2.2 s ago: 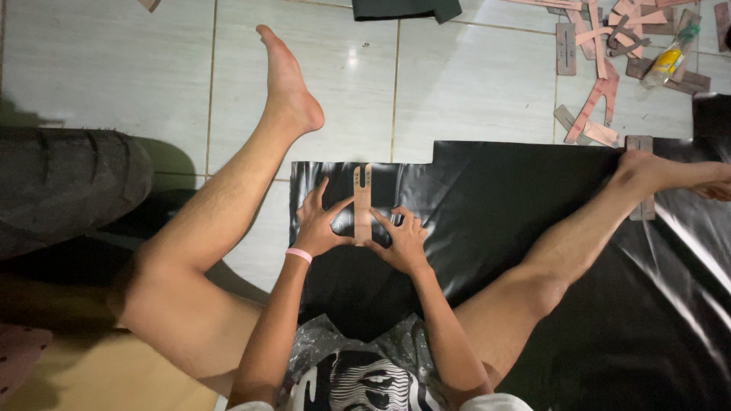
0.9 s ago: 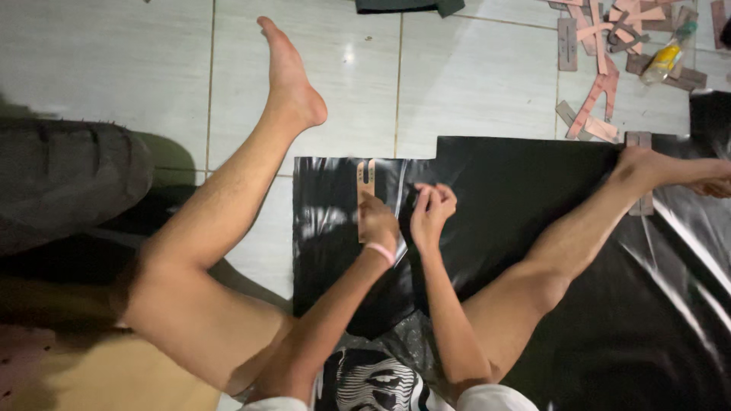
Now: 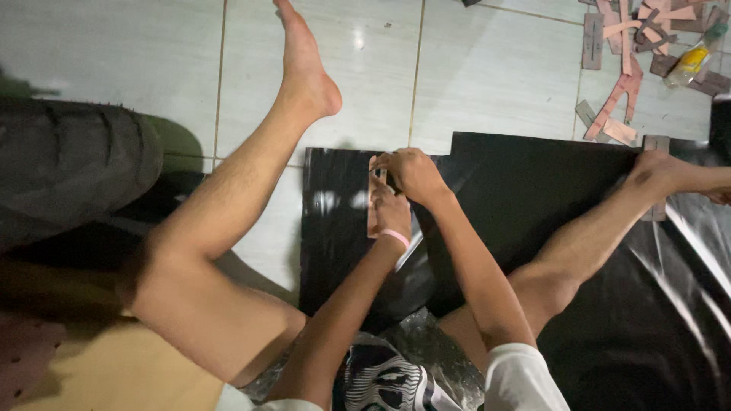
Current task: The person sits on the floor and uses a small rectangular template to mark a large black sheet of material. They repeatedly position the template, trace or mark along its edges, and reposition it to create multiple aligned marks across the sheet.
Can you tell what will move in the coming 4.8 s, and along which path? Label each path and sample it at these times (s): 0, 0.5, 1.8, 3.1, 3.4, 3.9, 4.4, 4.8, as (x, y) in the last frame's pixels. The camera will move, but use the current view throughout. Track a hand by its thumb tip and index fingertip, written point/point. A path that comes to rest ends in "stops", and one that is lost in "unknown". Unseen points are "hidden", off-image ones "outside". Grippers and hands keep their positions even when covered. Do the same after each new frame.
tan slotted cardboard template: (377, 195) (376, 195) (371, 196) (368, 196) (366, 200) (365, 202) (363, 203) (349, 206)
small thin marking tool: (395, 166) (381, 154) hidden (382, 167) (380, 165) hidden hidden hidden
left hand: (377, 221)/(384, 192) (372, 201)/(375, 171) (364, 233)/(373, 166) (362, 229)/(368, 192) (360, 233)/(367, 193) (357, 236)/(365, 195) (355, 241)/(376, 209) (362, 186)/(349, 189)
right hand: (394, 173)/(377, 166) (393, 160)/(384, 155) (397, 197)/(383, 186) (393, 172)/(386, 164) (389, 166)/(382, 164) (380, 178)/(370, 173) (383, 180)/(377, 170) (451, 229)/(445, 230)

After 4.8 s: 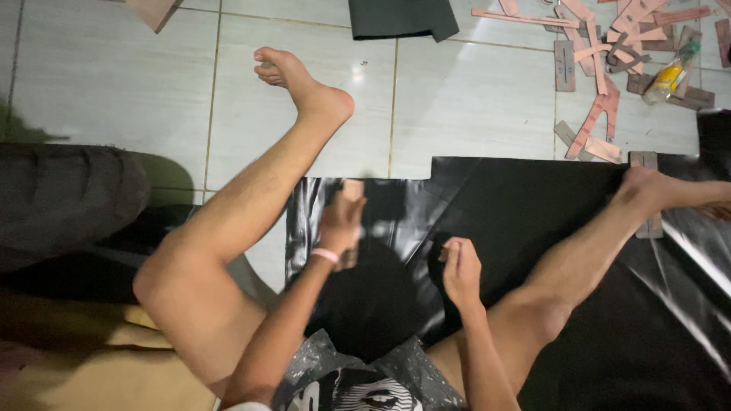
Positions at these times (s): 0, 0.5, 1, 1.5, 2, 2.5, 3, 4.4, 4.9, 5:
tan slotted cardboard template: (352, 221) (382, 216) (380, 211) (379, 210) (379, 209) (379, 207) (385, 207) (389, 209) (385, 203) (385, 202)
left hand: (363, 202)/(351, 206) (372, 248)/(369, 204) (375, 243)/(372, 198) (374, 244)/(372, 198) (374, 244)/(373, 198) (389, 243)/(388, 209) (399, 244)/(404, 221) (380, 244)/(396, 209) (383, 245)/(388, 228) (382, 246)/(388, 230)
right hand: (451, 242)/(445, 243) (390, 250)/(393, 219) (388, 246)/(391, 216) (388, 243)/(390, 214) (387, 243)/(390, 214) (401, 222)/(410, 200) (387, 248)/(380, 246) (416, 173)/(409, 166) (419, 187)/(411, 173) (412, 184)/(406, 171)

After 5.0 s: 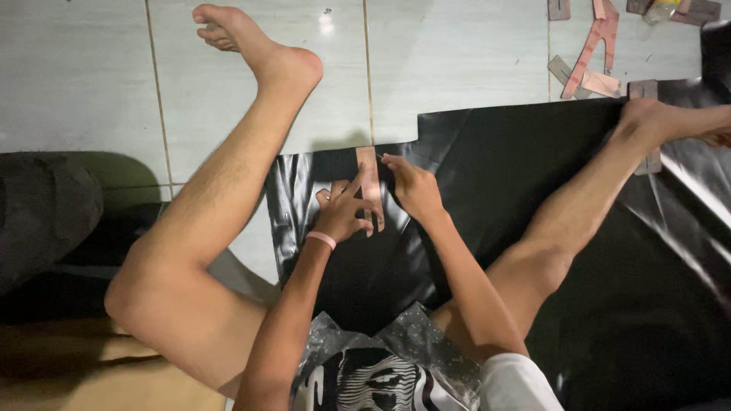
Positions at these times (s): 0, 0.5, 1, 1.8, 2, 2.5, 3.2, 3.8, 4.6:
tan slotted cardboard template: (370, 188) (369, 190) (369, 186) (367, 187) (367, 185) (366, 187) (365, 187) (363, 194) (396, 208)
small thin marking tool: (384, 158) (382, 236) (385, 231) (382, 232) (382, 232) (386, 216) (382, 214) (378, 213) hidden
left hand: (369, 234)/(375, 217) (367, 230)/(375, 216) (366, 233)/(375, 217) (365, 233)/(371, 206) (366, 232)/(371, 206) (362, 236)/(371, 206) (362, 240)/(369, 207) (357, 240)/(368, 204) (378, 213)/(362, 185)
right hand: (397, 169)/(389, 155) (396, 256)/(381, 241) (403, 242)/(391, 232) (392, 218)/(380, 209) (400, 242)/(387, 233) (396, 221)/(391, 215) (384, 227)/(376, 220) (393, 219)/(383, 214) (399, 244)/(412, 204)

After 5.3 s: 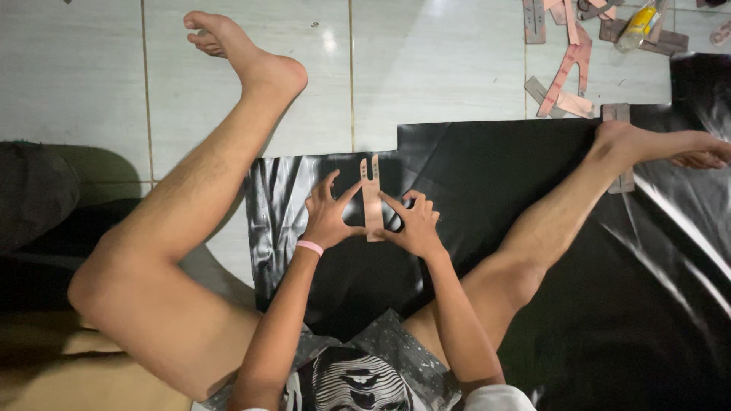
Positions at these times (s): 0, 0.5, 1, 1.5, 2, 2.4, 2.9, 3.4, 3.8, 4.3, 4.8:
left hand: (367, 237)/(362, 183) (369, 237)/(362, 184) (368, 236)/(362, 184) (381, 223)/(363, 182) (397, 229)/(393, 209) (388, 226)/(390, 203) (377, 216)/(374, 177) (368, 226)/(366, 169) (364, 211)/(372, 158) (370, 231)/(375, 161) (368, 221)/(373, 156)
right hand: (377, 237)/(382, 197) (377, 236)/(381, 196) (376, 235)/(381, 196) (380, 233)/(386, 195) (387, 238)/(377, 231) (385, 219)/(379, 211) (393, 161)/(382, 156) (399, 185)/(383, 173) (393, 154)/(381, 147) (400, 204)/(386, 191) (406, 244)/(391, 235)

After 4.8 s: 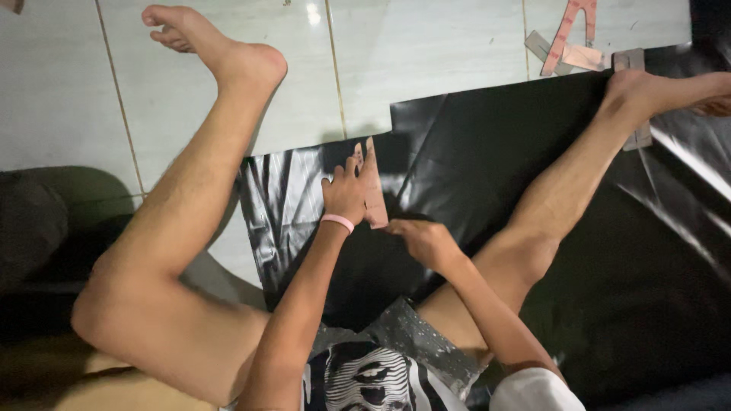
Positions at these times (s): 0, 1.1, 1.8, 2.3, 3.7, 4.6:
tan slotted cardboard template: (372, 186) (363, 183) (361, 186) (314, 215) (373, 178) (372, 177)
left hand: (368, 216)/(367, 149) (360, 218)/(359, 176) (358, 217)/(372, 185) (336, 202)/(315, 206) (373, 213)/(363, 166) (372, 212)/(363, 165)
right hand: (407, 237)/(390, 229) (381, 148)/(371, 143) (365, 154)/(357, 150) (454, 179)/(445, 179) (386, 212)/(385, 177) (384, 210)/(383, 175)

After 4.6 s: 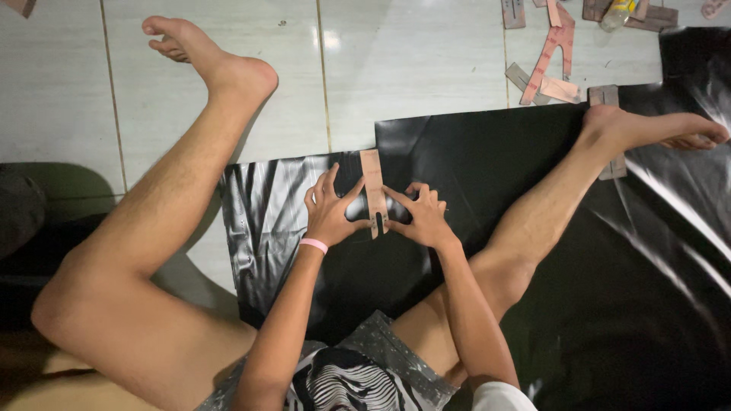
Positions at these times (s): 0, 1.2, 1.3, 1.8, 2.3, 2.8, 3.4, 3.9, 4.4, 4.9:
tan slotted cardboard template: (375, 193) (390, 195) (390, 197) (386, 193) (385, 193) (384, 190) stops
small thin marking tool: hidden hidden hidden (394, 154) (393, 199) (392, 241) (396, 238) (400, 233) (405, 228) (405, 217)
left hand: (374, 228)/(366, 181) (403, 226)/(403, 202) (404, 216)/(401, 191) (399, 206)/(396, 200) (384, 229)/(394, 214) (384, 227)/(393, 217) (384, 233)/(393, 214) (384, 236)/(392, 208) (384, 232)/(392, 213) (381, 237)/(391, 206)
right hand: (387, 226)/(386, 191) (394, 211)/(390, 201) (396, 183)/(389, 170) (408, 157)/(401, 152) (419, 230)/(407, 216) (408, 260)/(396, 249) (415, 252)/(399, 242) (408, 233)/(399, 228) (418, 236)/(410, 228) (416, 221)/(409, 216)

